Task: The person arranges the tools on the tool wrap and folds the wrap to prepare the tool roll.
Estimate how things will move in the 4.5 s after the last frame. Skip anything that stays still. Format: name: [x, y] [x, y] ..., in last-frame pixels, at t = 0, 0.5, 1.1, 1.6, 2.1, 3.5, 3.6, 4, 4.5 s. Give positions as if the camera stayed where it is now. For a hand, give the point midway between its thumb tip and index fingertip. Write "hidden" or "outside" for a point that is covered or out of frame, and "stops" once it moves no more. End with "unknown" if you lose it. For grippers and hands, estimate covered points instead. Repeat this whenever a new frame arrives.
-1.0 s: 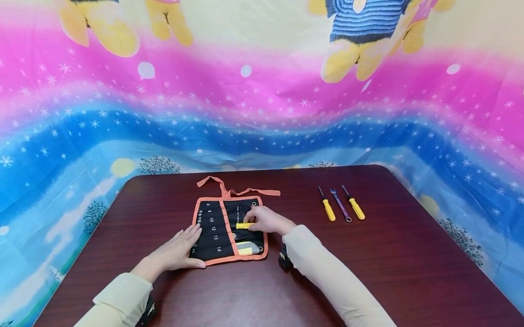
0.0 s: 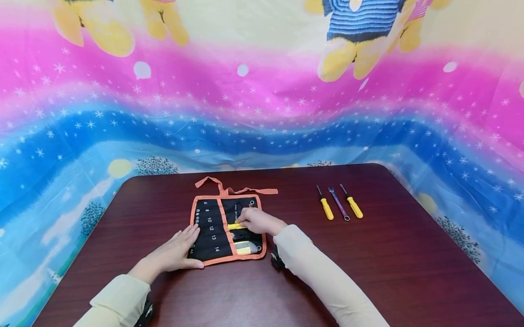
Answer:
right hand: [239, 225] [239, 223] [255, 198] [273, 184] [300, 178] [327, 201] [327, 202] [327, 205] [328, 206]

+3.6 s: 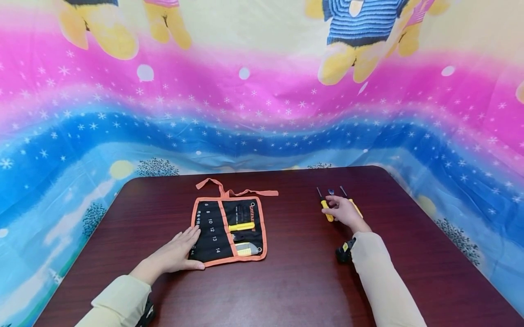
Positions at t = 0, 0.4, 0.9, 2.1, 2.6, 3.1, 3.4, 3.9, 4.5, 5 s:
yellow-handled screwdriver: [324, 204] [325, 205] [322, 205] [294, 180] [277, 182] [261, 194] [255, 202] [250, 211] [247, 217] [244, 218]
right hand: [328, 204] [327, 207] [328, 208] [307, 186] [290, 188] [275, 199] [269, 206] [264, 213] [261, 218] [256, 217]

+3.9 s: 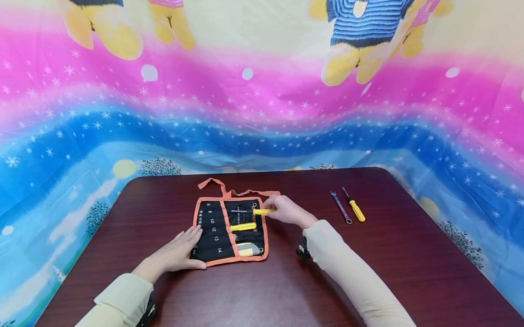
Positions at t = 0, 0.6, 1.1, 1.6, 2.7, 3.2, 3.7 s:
yellow-handled screwdriver: [253, 212] [250, 217] [247, 218] [241, 218] [237, 220] stops
right hand: [266, 213] [263, 219] [258, 218] [250, 218] [244, 220] [241, 219] [238, 219]

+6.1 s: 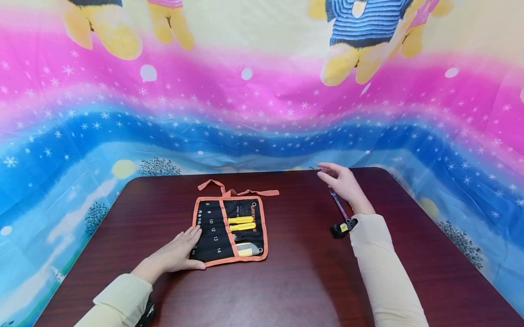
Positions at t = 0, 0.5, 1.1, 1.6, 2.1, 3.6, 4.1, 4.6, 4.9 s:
metal combination wrench: [340, 206] [340, 206] [340, 206] [339, 205] [333, 206] [311, 189] [295, 187] [275, 192] [266, 196]
right hand: [321, 169] [338, 184] [341, 203] [341, 208] [340, 213] [319, 196] [303, 194] [285, 197] [276, 200]

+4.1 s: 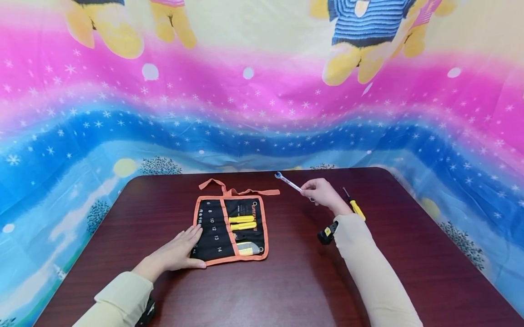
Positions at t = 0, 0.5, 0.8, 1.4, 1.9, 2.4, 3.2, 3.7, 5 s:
metal combination wrench: [296, 187] [276, 192] [267, 195] [252, 208] [247, 213] [244, 213] [240, 212] [234, 212] [233, 213]
right hand: [304, 193] [286, 197] [277, 199] [262, 210] [258, 212] [254, 211] [252, 212] [244, 210] [242, 200]

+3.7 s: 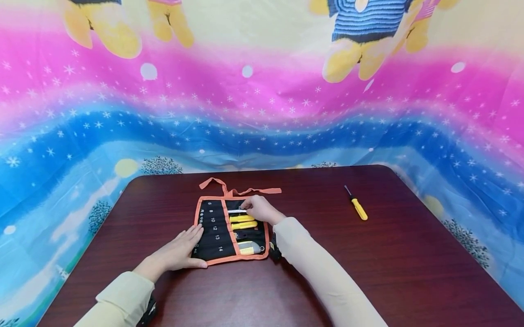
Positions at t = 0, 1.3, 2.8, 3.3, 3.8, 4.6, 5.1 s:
right hand: [245, 210] [242, 199] [304, 159] [334, 161] [356, 173] [363, 198] [361, 206]

